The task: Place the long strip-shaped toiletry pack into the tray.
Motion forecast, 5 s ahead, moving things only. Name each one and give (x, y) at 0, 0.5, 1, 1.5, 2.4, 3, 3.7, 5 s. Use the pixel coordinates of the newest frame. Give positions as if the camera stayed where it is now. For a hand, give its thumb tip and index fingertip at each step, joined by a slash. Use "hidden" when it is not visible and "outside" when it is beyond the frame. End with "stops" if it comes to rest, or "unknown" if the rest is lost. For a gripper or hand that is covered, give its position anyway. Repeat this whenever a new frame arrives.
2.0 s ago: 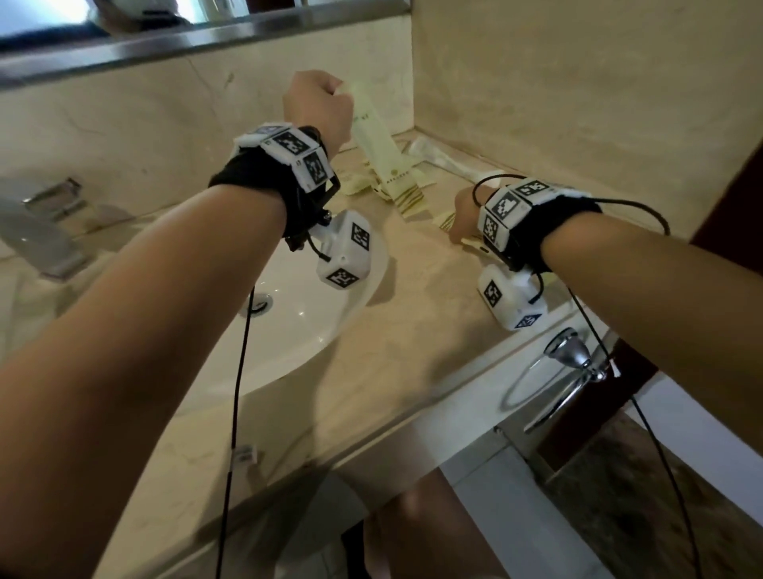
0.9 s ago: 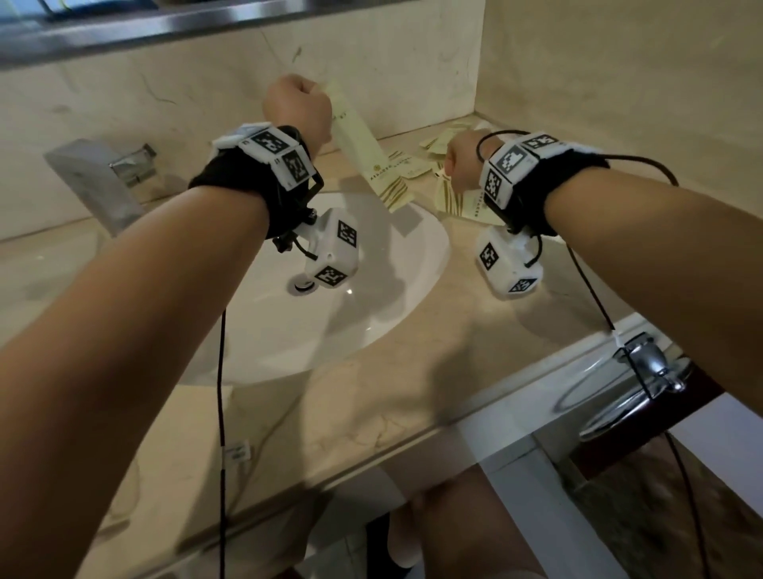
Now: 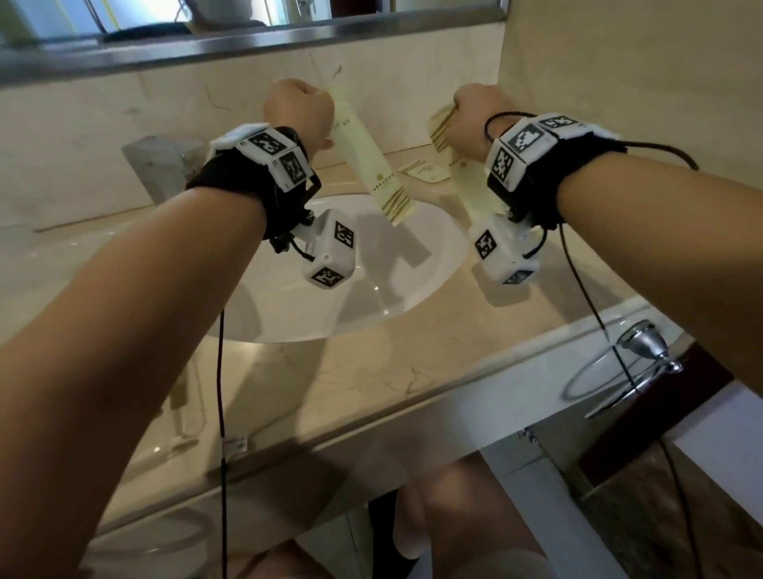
long cream toiletry pack: (368, 156) (280, 172) (136, 197) outside outside (45, 435) (46, 477) (46, 477)
long cream toiletry pack: (469, 179) (350, 211) (221, 246) (123, 280) (133, 296) (169, 317) (107, 336) (1, 447)
left hand: (315, 103)/(329, 98) (217, 103)/(226, 100) (46, 118)/(52, 119) outside outside (100, 385)/(126, 390) (44, 356)/(76, 379) outside
right hand: (460, 125)/(466, 127) (355, 151)/(352, 154) (216, 172)/(210, 169) (118, 199)/(104, 203) (143, 214)/(118, 223) (186, 233)/(163, 241) (173, 252)/(163, 263) (129, 381)/(139, 373)

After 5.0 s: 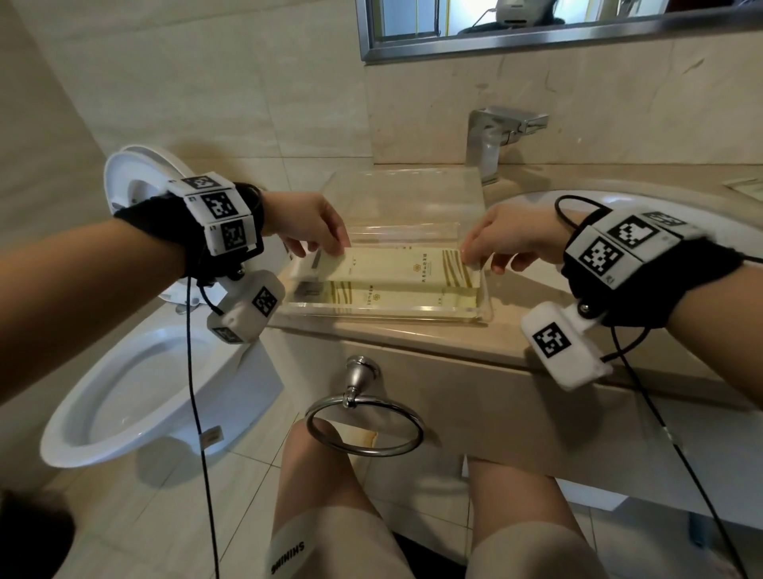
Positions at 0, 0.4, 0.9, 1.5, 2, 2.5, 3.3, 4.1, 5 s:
long cream toiletry pack: (399, 266) (395, 203) (389, 187) (402, 289) (402, 297) stops
left hand: (340, 250)/(347, 252) (384, 222)/(397, 216) (391, 194)/(394, 188) (333, 278)/(339, 276) (356, 281)/(362, 281) (407, 283)/(422, 246) (362, 242)/(374, 222) (301, 284)/(347, 271) (294, 287)/(344, 242)
right hand: (469, 262)/(466, 263) (447, 187)/(449, 191) (425, 221)/(423, 213) (448, 278)/(437, 273) (441, 271)/(440, 274) (441, 283)/(430, 256) (426, 262)/(431, 256) (409, 267)/(399, 254) (426, 285)/(434, 262)

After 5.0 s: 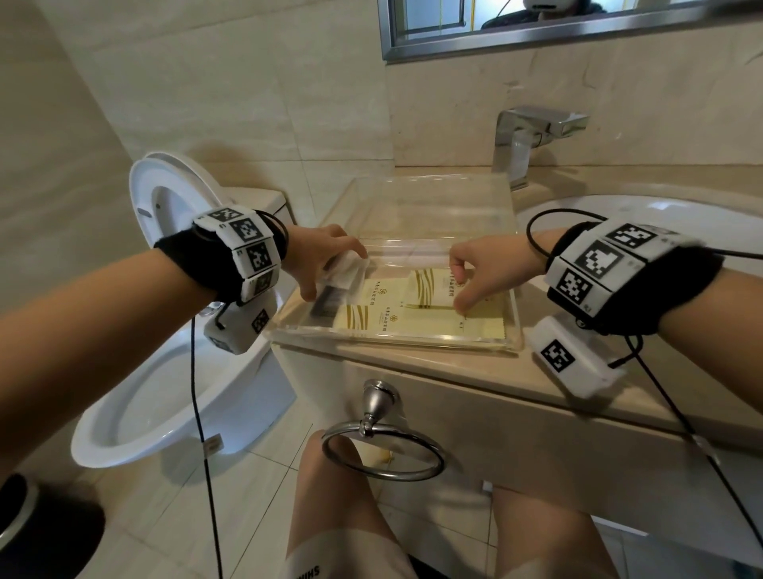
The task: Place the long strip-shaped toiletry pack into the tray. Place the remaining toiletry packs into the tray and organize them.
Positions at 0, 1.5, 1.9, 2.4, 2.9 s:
small clear plastic packet: (343, 272) (334, 293) (350, 276) hidden hidden
left hand: (310, 305)/(362, 256) (327, 312)/(356, 306) (332, 277)/(379, 269) (478, 210)/(508, 202) (656, 198)/(681, 196)
right hand: (450, 309)/(459, 283) (451, 312)/(463, 283) (449, 300)/(463, 283) (533, 243)/(529, 246) (698, 244)/(677, 250)

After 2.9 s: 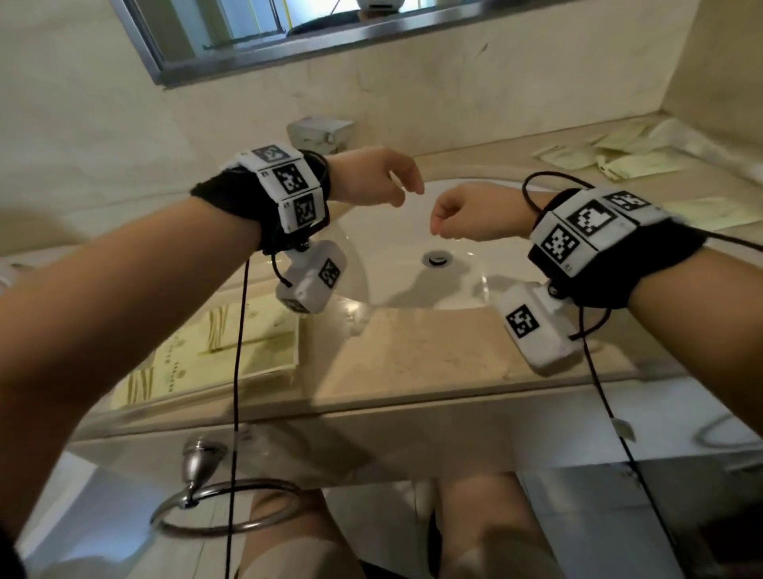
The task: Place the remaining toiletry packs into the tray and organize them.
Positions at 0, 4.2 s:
left hand: (400, 194)/(423, 187) (478, 82)/(476, 79)
right hand: (436, 228)/(428, 235) (559, 110)/(568, 104)

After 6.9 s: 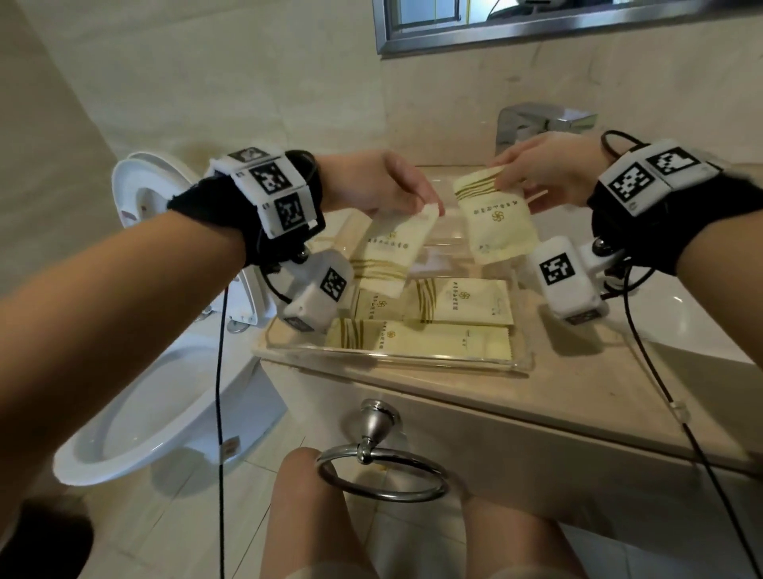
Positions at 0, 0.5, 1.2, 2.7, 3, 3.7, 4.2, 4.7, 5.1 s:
small cream toiletry sachet: (392, 248) (435, 297) (455, 294) stops
small cream toiletry sachet: (495, 216) (528, 242) (533, 224) (361, 233) (365, 282) (377, 297) (379, 301) (361, 298) (364, 299)
left hand: (420, 205)/(444, 213) (486, 265)/(516, 259) (428, 330)/(462, 262) (332, 224)/(331, 229) (327, 273)/(329, 280) (354, 318)/(371, 271) (354, 321)/(378, 271) (309, 258)/(366, 260) (327, 284)/(367, 269)
right hand: (498, 189)/(482, 178) (529, 213)/(504, 204) (547, 193)/(528, 187) (368, 226)/(375, 223) (390, 266)/(398, 257) (412, 298)/(416, 285) (415, 312)/(419, 298) (375, 301)/(365, 289) (379, 308)/(363, 294)

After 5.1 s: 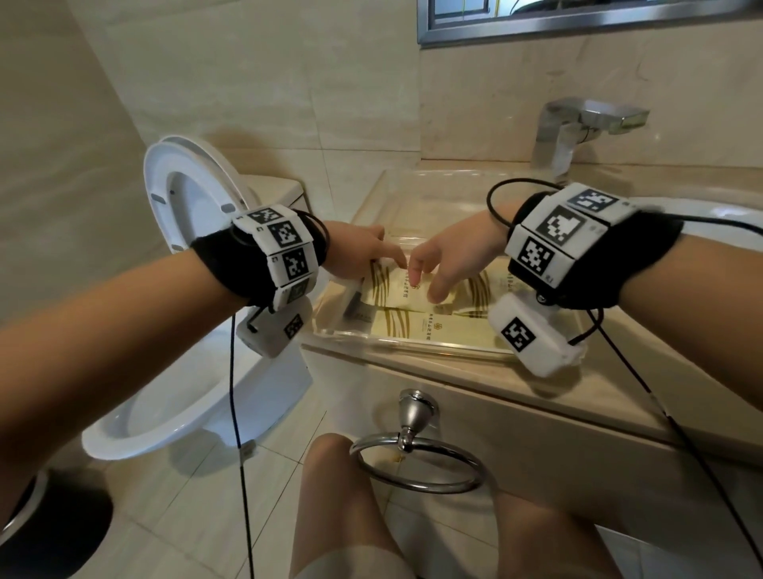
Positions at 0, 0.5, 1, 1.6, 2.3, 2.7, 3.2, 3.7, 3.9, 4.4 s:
small clear plastic packet: hidden (369, 255) (352, 251) (372, 269) (378, 236) (389, 240) (390, 243) hidden hidden hidden
left hand: (369, 274)/(407, 260) (367, 281)/(389, 230) (343, 280)/(368, 216) (349, 302)/(383, 231) (367, 270)/(385, 194) (372, 280)/(401, 200) (430, 218)/(434, 161) (601, 173)/(605, 123) (686, 178)/(693, 127) outside
right hand: (425, 299)/(407, 285) (425, 296)/(414, 285) (419, 299)/(408, 287) (413, 283)/(413, 272) (432, 268)/(436, 264) (446, 262)/(447, 259) (468, 229)/(464, 232) (635, 228)/(633, 229) (724, 239)/(711, 240) outside

